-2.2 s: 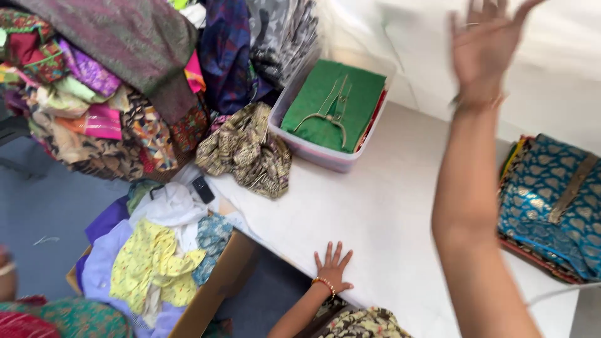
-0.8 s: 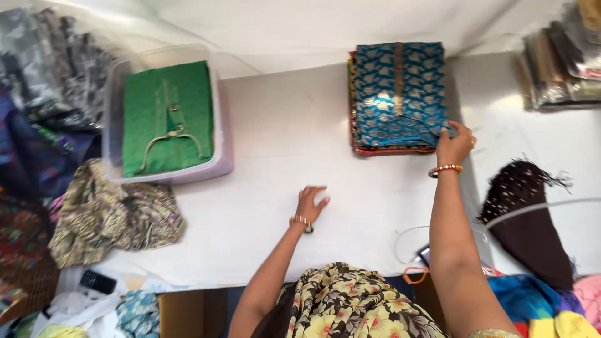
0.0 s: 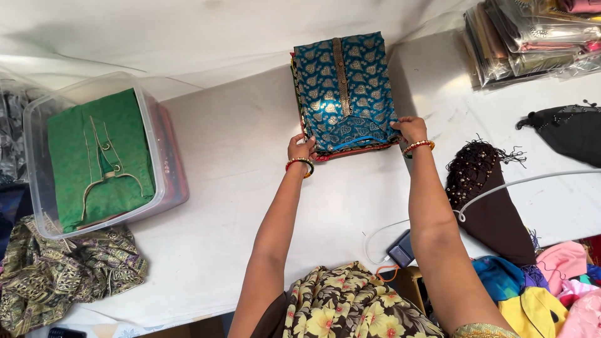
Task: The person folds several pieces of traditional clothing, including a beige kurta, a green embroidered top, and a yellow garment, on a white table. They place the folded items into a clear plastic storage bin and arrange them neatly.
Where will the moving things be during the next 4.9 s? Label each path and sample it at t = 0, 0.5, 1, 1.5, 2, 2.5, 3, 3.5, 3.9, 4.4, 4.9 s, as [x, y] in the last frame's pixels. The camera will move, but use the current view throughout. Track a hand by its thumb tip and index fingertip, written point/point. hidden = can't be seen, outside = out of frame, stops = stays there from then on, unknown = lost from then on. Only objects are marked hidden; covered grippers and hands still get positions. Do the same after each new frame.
teal and gold paisley top: [344, 94] [343, 97] [256, 194] outside [69, 196] [78, 190] [86, 192] [107, 188] [98, 184] [71, 181] [71, 181]
left hand: [315, 137]/[305, 135] [323, 132]/[317, 138] [199, 145]/[213, 147] outside [65, 241]/[42, 231] [96, 246]/[75, 202] [82, 184]/[58, 161] [95, 166]/[83, 147] [81, 163]/[70, 148] [231, 174]/[234, 167] [297, 158]/[288, 154]
right hand: [391, 124]/[397, 123] [386, 117]/[394, 104] [348, 117]/[337, 90] [67, 157]/[52, 141] [134, 221]/[131, 214] [145, 223]/[119, 198] [121, 210]/[80, 166] [136, 205]/[107, 157] [123, 205]/[98, 173] [355, 144]/[356, 139] [378, 144]/[383, 139]

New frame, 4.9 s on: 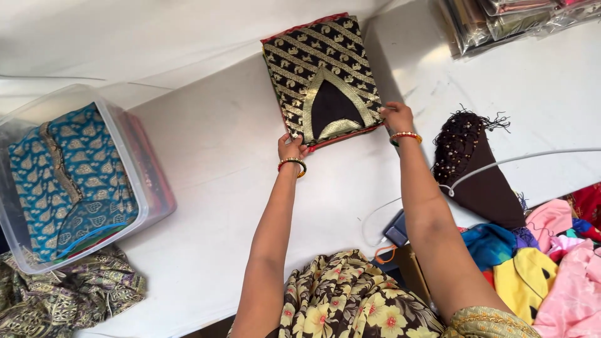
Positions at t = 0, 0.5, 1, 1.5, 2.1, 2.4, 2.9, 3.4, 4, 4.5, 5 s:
black and gold brocade top: [322, 80] [330, 82] [344, 83] [304, 123] [18, 175] [92, 187] [71, 202] stops
red and gold patterned top: [343, 137] [343, 137] [343, 137] [343, 137] [343, 137] [343, 137] [343, 137] [343, 137] [343, 137] [316, 91] [321, 96]
left hand: [302, 135]/[291, 133] [307, 132]/[301, 137] [317, 147]/[336, 155] [250, 152]/[245, 142] outside [86, 229]/[68, 224] [5, 260]/outside outside [126, 219]/[67, 270] [278, 166]/[257, 149] [302, 148]/[293, 151]
right hand: [380, 110]/[385, 104] [379, 105]/[386, 107] [382, 101]/[381, 98] [326, 127]/[307, 109] [93, 200]/[93, 159] [142, 214]/[128, 197] [169, 203]/[149, 175] [321, 146]/[335, 125] [373, 129]/[395, 114] [371, 123]/[380, 117] [370, 123]/[373, 121]

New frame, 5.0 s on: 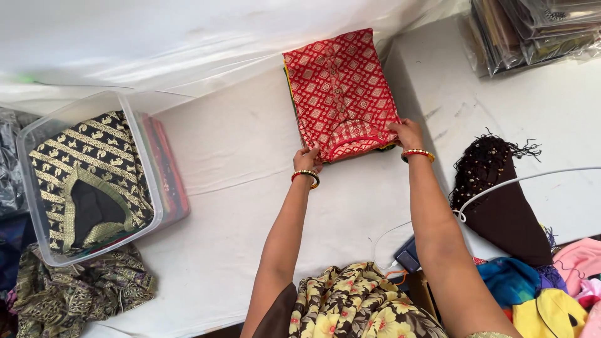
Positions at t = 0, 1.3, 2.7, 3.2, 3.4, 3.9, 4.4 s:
red and gold patterned top: [340, 94] [340, 89] [302, 191] [279, 214] [219, 253] [37, 209] [103, 203]
yellow top with zigzag trim: hidden [349, 147] [357, 120] [336, 137] stops
left hand: [318, 146]/[308, 148] [315, 128]/[312, 121] [260, 218]/[254, 205] [251, 221]/[249, 211] [172, 251]/[166, 217] outside [98, 265]/[89, 253]
right hand: [387, 123]/[391, 121] [392, 112]/[396, 115] [319, 235]/[321, 229] [303, 229]/[301, 224] [275, 220]/[267, 210] [96, 219]/[80, 203] [176, 223]/[160, 194]

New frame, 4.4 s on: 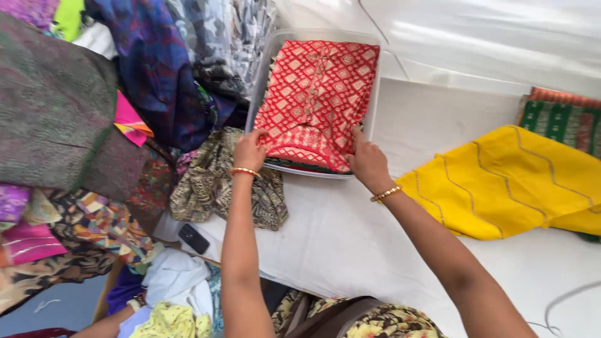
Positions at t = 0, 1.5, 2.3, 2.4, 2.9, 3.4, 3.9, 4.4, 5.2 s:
red and gold patterned top: [316, 103] [309, 115] [311, 116] [312, 113] [311, 107] [320, 102] [322, 104] [323, 99] [354, 103]
left hand: [263, 145]/[265, 132] [296, 175]/[308, 125] [297, 176]/[310, 127] [296, 176]/[306, 127] [273, 158]/[297, 130] [281, 138]/[289, 135] [280, 166]/[295, 133] [282, 144]/[287, 134] [285, 95]/[296, 91]
right hand: [347, 158]/[357, 126] [316, 122]/[313, 70] [322, 122]/[318, 89] [325, 147]/[316, 123] [344, 170]/[322, 149] [329, 175]/[317, 142] [343, 170]/[327, 144] [353, 152]/[342, 141] [464, 102]/[438, 88]

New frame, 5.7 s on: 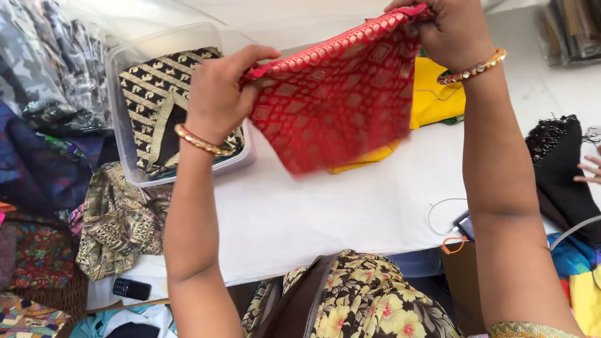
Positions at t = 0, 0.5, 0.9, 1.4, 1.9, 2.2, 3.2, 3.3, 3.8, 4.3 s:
black and gold brocade top: [164, 108] [164, 108] [164, 108] [164, 108] [158, 95] [158, 87] [151, 89] [152, 89] [161, 95] [147, 88]
red and gold patterned top: [333, 94] [327, 120] [335, 122] [329, 124] stops
left hand: [262, 79]/[275, 57] [305, 172]/[313, 162] [290, 173]/[288, 163] [124, 94]/[124, 89] [120, 76]/[101, 66] [116, 60]/[100, 42] [174, 153]/[174, 132] [178, 154]/[177, 130] [175, 150]/[171, 146] [128, 148]/[141, 119]
right hand: [417, 22]/[392, 15] [380, 152]/[367, 149] [367, 149]/[360, 143] [211, 99]/[204, 83] [180, 60]/[192, 35] [185, 44]/[187, 26] [224, 139]/[213, 133] [223, 140]/[210, 129] [218, 142]/[220, 139] [215, 112]/[202, 103]

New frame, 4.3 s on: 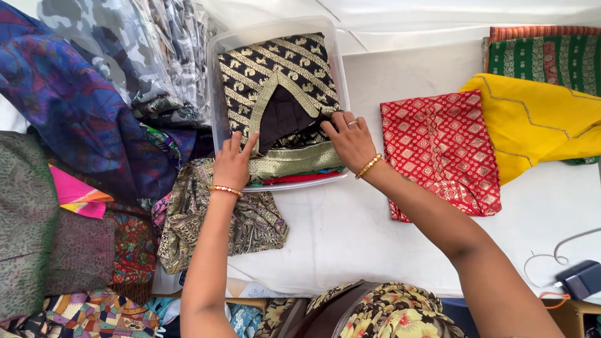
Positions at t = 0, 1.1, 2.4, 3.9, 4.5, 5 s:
black and gold brocade top: [280, 105] [284, 109] [288, 120] [288, 120] hidden hidden
red and gold patterned top: [439, 155] [439, 155] [439, 155] [440, 198] [268, 114] [279, 109]
left hand: [237, 159]/[256, 131] [246, 164]/[254, 156] [344, 188]/[339, 182] [407, 193]/[410, 169] [229, 155]/[209, 133] [272, 172]/[265, 112]
right hand: [335, 134]/[325, 123] [333, 175]/[333, 167] outside [525, 193]/[497, 172] [319, 152]/[322, 117] [307, 168]/[283, 119]

